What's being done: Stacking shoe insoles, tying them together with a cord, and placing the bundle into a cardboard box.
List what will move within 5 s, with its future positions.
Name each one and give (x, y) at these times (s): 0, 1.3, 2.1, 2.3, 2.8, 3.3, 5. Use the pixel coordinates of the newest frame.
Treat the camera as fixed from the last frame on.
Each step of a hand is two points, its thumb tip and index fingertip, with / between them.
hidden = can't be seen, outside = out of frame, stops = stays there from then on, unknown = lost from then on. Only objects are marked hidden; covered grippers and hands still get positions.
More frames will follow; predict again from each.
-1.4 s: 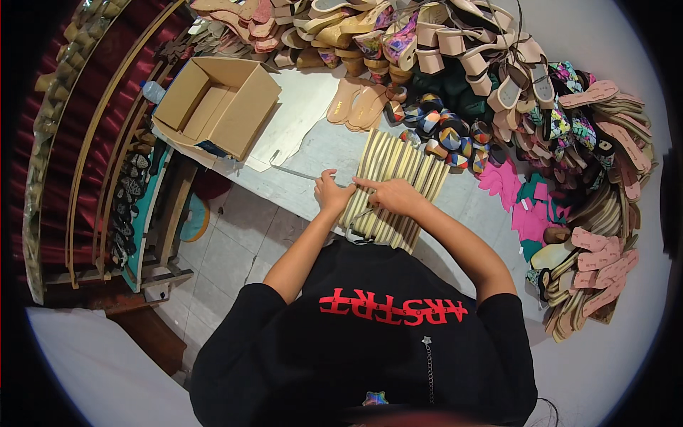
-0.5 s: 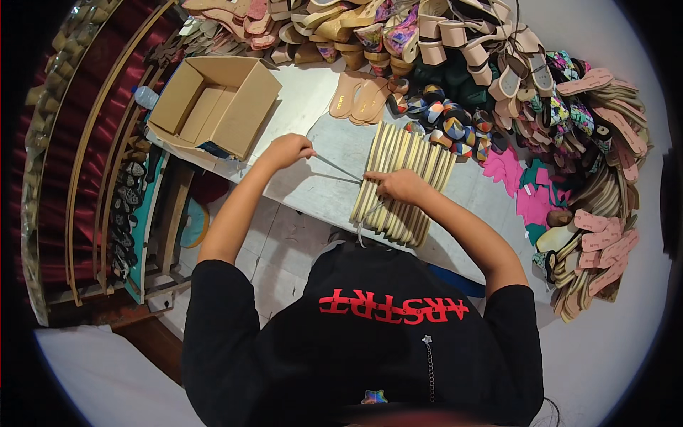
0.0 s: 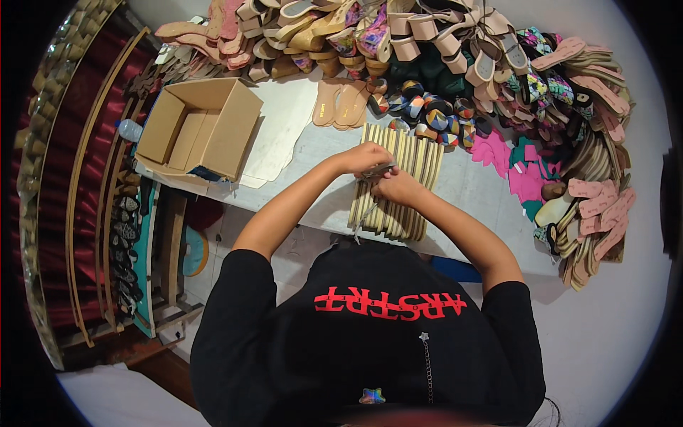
stack of cream and yellow insoles: (396, 181) (385, 178) (385, 178) (385, 178) (385, 178) (385, 178) (378, 188)
gray cord: (374, 174) (397, 168) (402, 162) (400, 163) (401, 163) (397, 166) (383, 192)
left hand: (389, 161)/(395, 169) (399, 168)/(402, 166) (402, 157)/(400, 165) (399, 154)/(401, 161) (400, 159)/(400, 166) (394, 168)/(397, 165) (380, 178)/(376, 182)
right hand: (382, 196)/(383, 198) (403, 169)/(401, 166) (412, 158)/(411, 147) (415, 169)/(426, 151) (404, 173)/(408, 162) (395, 175)/(395, 170) (398, 192)/(401, 188)

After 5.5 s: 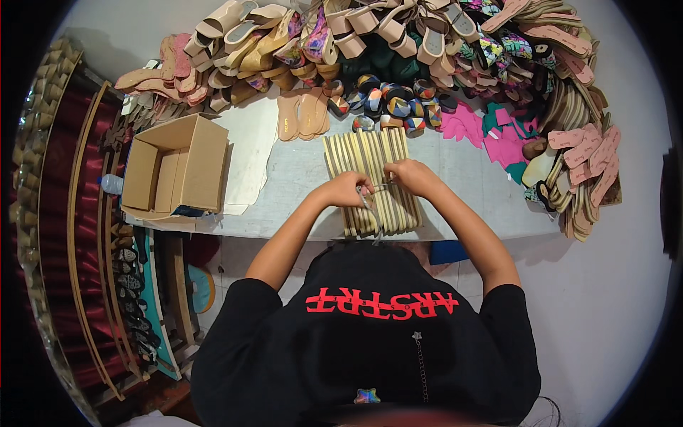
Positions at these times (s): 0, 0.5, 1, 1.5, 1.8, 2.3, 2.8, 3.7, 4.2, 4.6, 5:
gray cord: (378, 187) (382, 182) (383, 180) (385, 184) (385, 185) (386, 179) (387, 174) (389, 177) (387, 174) stops
left hand: (369, 204)/(367, 191) (377, 186)/(367, 187) (376, 180)/(372, 177) (377, 191)/(376, 190) (371, 193)/(372, 191) (378, 179)/(367, 180) (379, 167)/(382, 173) (384, 174)/(384, 171) (384, 174)/(384, 168) stops

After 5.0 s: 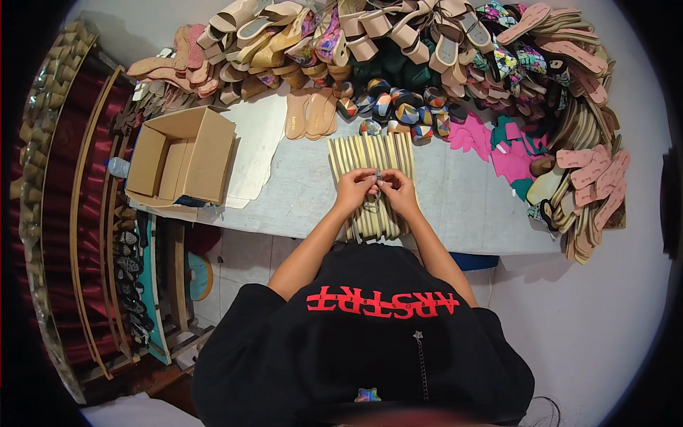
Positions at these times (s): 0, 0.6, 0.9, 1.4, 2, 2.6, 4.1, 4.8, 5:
gray cord: (378, 178) (375, 178) (375, 178) (371, 181) stops
left hand: (375, 178)/(376, 172) (371, 180)/(375, 172) (371, 177)/(375, 172) (369, 182)/(376, 172) (368, 178)/(369, 173) (370, 180)/(372, 181) (361, 181)/(361, 179) (358, 189)/(358, 184) (357, 193)/(357, 189)
right hand: (380, 183)/(379, 176) (377, 183)/(376, 176) (378, 180)/(377, 173) (379, 185)/(373, 179) (378, 181)/(377, 180) (374, 183)/(374, 177) (366, 183)/(369, 180) (366, 177)/(369, 170) (378, 169)/(383, 166)

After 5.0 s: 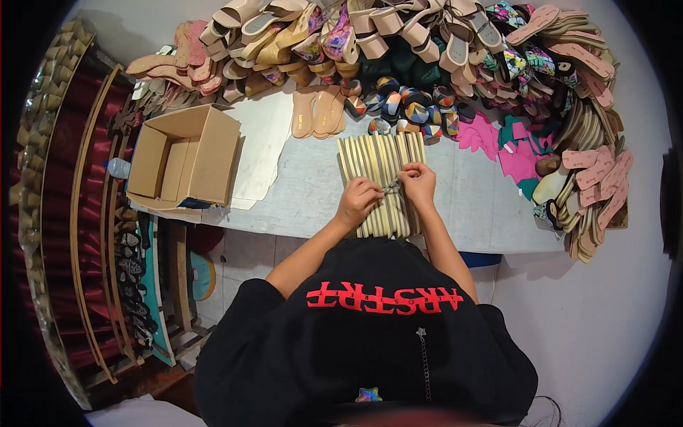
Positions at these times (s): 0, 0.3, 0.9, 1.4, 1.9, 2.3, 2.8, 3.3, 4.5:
stack of cream and yellow insoles: (383, 185) (383, 185) (388, 190) (383, 189) (302, 149) (170, 177) (138, 178) (136, 182) (126, 183)
gray cord: (390, 189) (387, 187) (395, 199) (382, 209) (220, 237) (113, 198) (106, 185) stops
left hand: (378, 200)/(379, 196) (375, 200)/(374, 198) (379, 214)/(358, 199) (362, 221)/(342, 198) (256, 218)/(225, 171) (143, 197)/(151, 180) (125, 190)/(130, 180) (125, 192)/(126, 180) (105, 184)/(105, 173)
right hand: (398, 174)/(403, 171) (404, 172)/(410, 171) (420, 197)/(424, 189) (410, 212)/(420, 189) (329, 202)/(354, 156) (156, 198)/(189, 170) (129, 194)/(150, 179) (131, 194)/(142, 192) (133, 189)/(145, 185)

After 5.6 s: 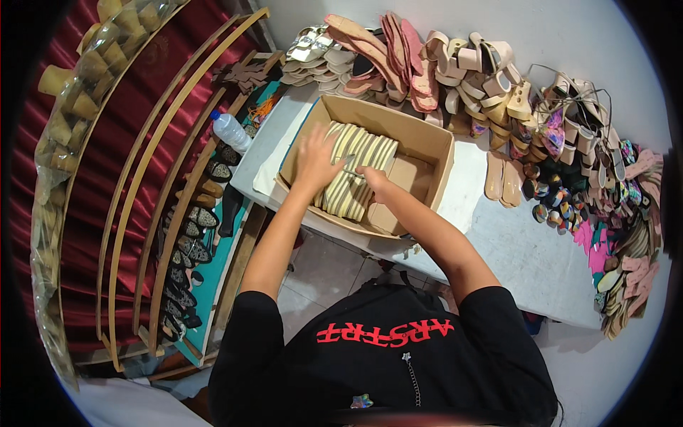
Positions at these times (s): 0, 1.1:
stack of cream and yellow insoles: (352, 171) (475, 207)
gray cord: (351, 171) (463, 203)
left hand: (340, 165)/(335, 132) (541, 182)/(542, 149)
right hand: (357, 167)/(371, 174) (583, 256)/(576, 246)

